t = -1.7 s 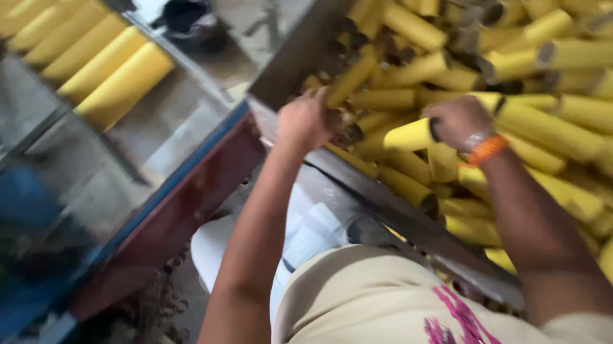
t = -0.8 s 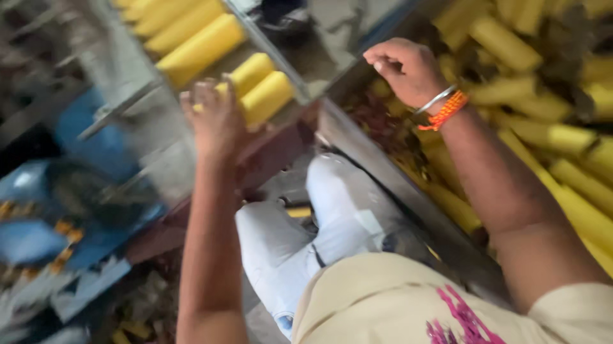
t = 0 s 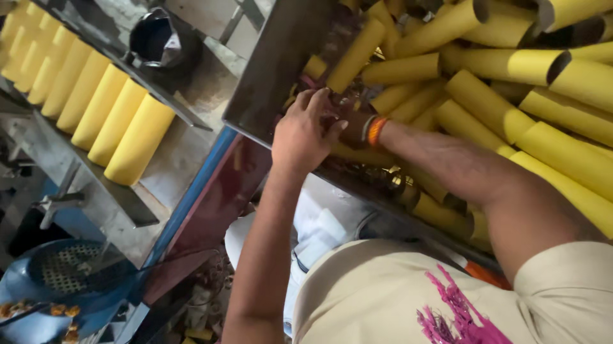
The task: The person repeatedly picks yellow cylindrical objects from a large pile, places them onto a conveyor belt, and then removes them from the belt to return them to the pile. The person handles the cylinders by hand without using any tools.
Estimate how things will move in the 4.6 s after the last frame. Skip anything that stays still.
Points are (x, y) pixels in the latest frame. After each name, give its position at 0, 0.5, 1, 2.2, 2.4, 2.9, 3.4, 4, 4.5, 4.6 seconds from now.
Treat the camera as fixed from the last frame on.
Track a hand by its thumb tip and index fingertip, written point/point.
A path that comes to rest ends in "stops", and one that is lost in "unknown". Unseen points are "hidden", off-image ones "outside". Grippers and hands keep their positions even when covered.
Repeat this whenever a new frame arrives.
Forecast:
pair of yellow cardboard tubes: hidden (352, 111) (166, 142) (116, 133) stops
pair of yellow cardboard tubes: hidden hidden hidden (367, 89) (367, 73) (380, 89) (316, 67) (124, 180) (93, 167) (93, 167)
left hand: (344, 125)/(327, 89) (326, 113)/(288, 63) (221, 162)/(135, 115) (345, 129)/(334, 104) (347, 120)/(335, 105) (343, 111)/(333, 100) (305, 148)/(250, 109) (208, 159)/(138, 122) (278, 140)/(233, 95) (318, 149)/(288, 100)
right hand: (352, 135)/(347, 133) (387, 69)/(381, 54) (183, 95)/(164, 81) (362, 84)/(356, 53) (365, 46)/(361, 19) (397, 53)/(392, 40) outside (165, 109)/(164, 108) (356, 103)/(350, 90) (407, 90)/(411, 76)

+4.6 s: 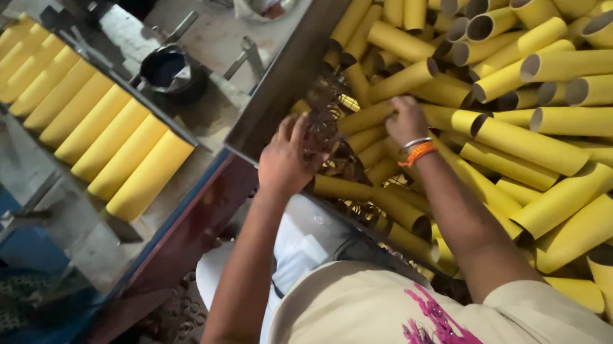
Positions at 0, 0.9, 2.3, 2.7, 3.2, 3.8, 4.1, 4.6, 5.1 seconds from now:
pair of yellow cardboard tubes: (369, 126) (382, 118) (144, 171) (114, 154) stops
pair of yellow cardboard tubes: hidden hidden hidden hidden hidden (378, 135) (350, 133) (182, 155) (152, 167)
left hand: (320, 157)/(299, 113) (327, 154)/(315, 130) (201, 173)/(149, 138) (250, 151)/(212, 116) (312, 148)/(299, 123) (323, 143)/(308, 121) (312, 153)/(286, 117) (247, 166)/(173, 133) (202, 169)/(139, 136)
right hand: (386, 119)/(389, 108) (411, 86)/(406, 80) (179, 132)/(168, 125) (340, 157)/(341, 149) (372, 131)/(361, 121) (351, 155)/(349, 151) (377, 94)/(368, 84) (231, 93)/(222, 77) (217, 102)/(215, 94)

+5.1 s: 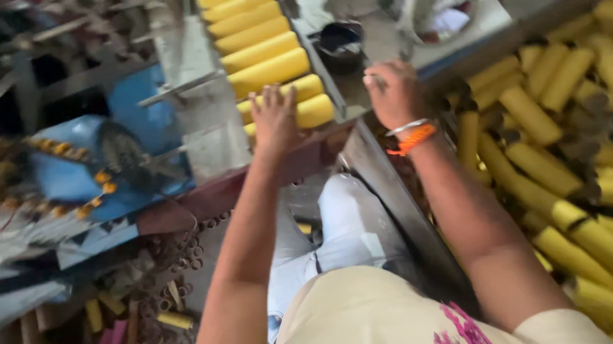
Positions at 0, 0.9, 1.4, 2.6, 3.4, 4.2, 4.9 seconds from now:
pair of yellow cardboard tubes: (287, 105) (249, 35) stops
pair of yellow cardboard tubes: hidden hidden (473, 120) (324, 97) (265, 71) stops
left hand: (313, 129)/(287, 78) (426, 161)/(429, 133) (434, 144)/(420, 100) (325, 133)/(277, 81) (422, 156)/(419, 114) (434, 159)/(429, 143) (418, 146)/(404, 87)
right hand: (368, 79)/(370, 72) (409, 190)/(413, 181) (533, 116)/(526, 106) (366, 93)/(352, 72) (442, 173)/(446, 163) (427, 159)/(438, 148) (493, 149)/(510, 100)

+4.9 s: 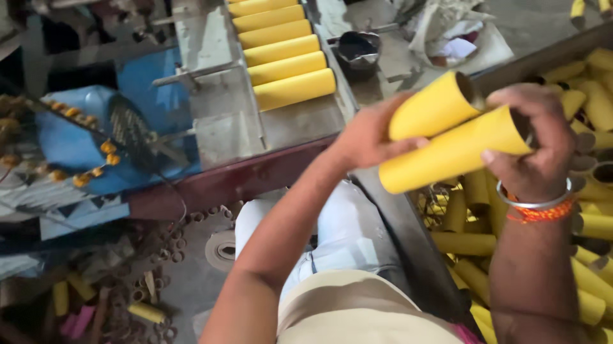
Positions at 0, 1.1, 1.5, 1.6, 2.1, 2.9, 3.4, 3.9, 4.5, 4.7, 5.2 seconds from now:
yellow cardboard tube: (433, 107) (276, 85) (274, 57) stops
yellow cardboard tube: (454, 150) (357, 4) (304, 92) (291, 95) (272, 59) stops
pair of yellow cardboard tubes: hidden hidden hidden hidden (447, 148) (447, 148) (447, 157) (467, 95) (287, 98) (261, 84) (260, 48)
left hand: (421, 145)/(412, 90) (315, 116)/(299, 75) (329, 88)/(331, 57) (309, 93)/(314, 65) (329, 100)/(341, 68) (404, 140)/(407, 121) (404, 144)/(403, 129) (405, 139)/(382, 77) (293, 132)/(278, 77) (337, 108)/(321, 61) (407, 168)/(411, 136)
right hand: (489, 150)/(509, 107) outside (369, 82)/(381, 63) (398, 89)/(406, 75) (461, 158)/(466, 153) (408, 176)/(412, 160) (463, 169)/(463, 164) (517, 108)/(544, 88) (379, 114)/(381, 108) (462, 159)/(462, 152) (421, 206)/(428, 199)

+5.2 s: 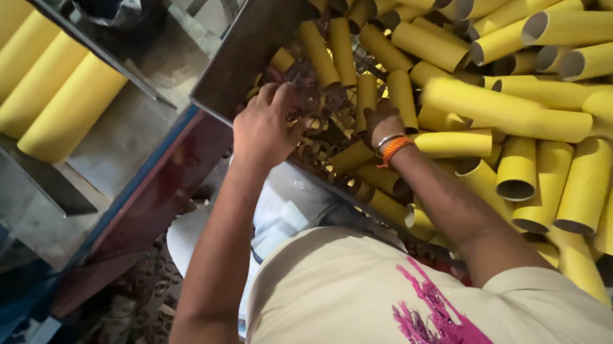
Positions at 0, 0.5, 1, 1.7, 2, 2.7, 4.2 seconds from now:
pair of yellow cardboard tubes: (384, 100) (347, 89) (359, 75) (113, 118) (122, 103) (39, 74) (39, 74)
pair of yellow cardboard tubes: (330, 54) (330, 54) (330, 54) (330, 54) (330, 54) (330, 54) (313, 11)
left hand: (308, 124)/(291, 86) (311, 117)/(295, 83) (315, 115)/(304, 83) (176, 127)/(84, 73) (167, 139)/(94, 93) (311, 103)/(296, 73) (290, 107)/(238, 48)
right hand: (366, 124)/(370, 112) (361, 76)/(368, 58) (386, 63)/(401, 43) (126, 65)/(119, 59) (237, 54)/(232, 39) (342, 80)/(356, 66) outside

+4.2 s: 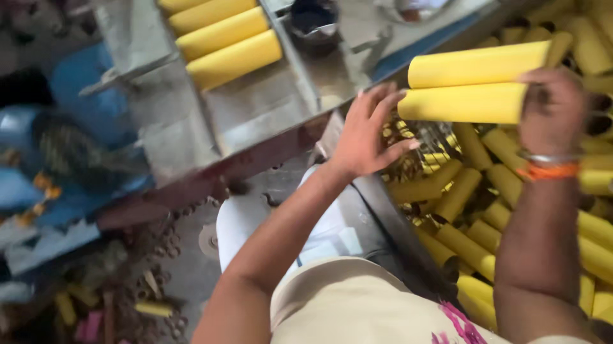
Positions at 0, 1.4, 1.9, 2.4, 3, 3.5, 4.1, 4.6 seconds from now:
pair of yellow cardboard tubes: (471, 84) (221, 54) stops
pair of yellow cardboard tubes: hidden (450, 176) (442, 190) (406, 105) (260, 106) (232, 80) stops
pair of yellow cardboard tubes: hidden hidden hidden hidden hidden (436, 185) (444, 173) (449, 106)
left hand: (419, 143)/(404, 86) (393, 160)/(394, 121) (398, 153)/(397, 122) (327, 129)/(304, 91) (276, 141)/(244, 84) (415, 173)/(421, 123) (414, 167)/(413, 141) (399, 174)/(373, 108)
right hand: (527, 91)/(524, 85) (413, 162)/(413, 148) (452, 158)/(451, 155) (468, 78)/(480, 54) (325, 72)/(326, 70) (443, 186)/(453, 169) (406, 185)/(415, 171) (520, 99)/(535, 92)

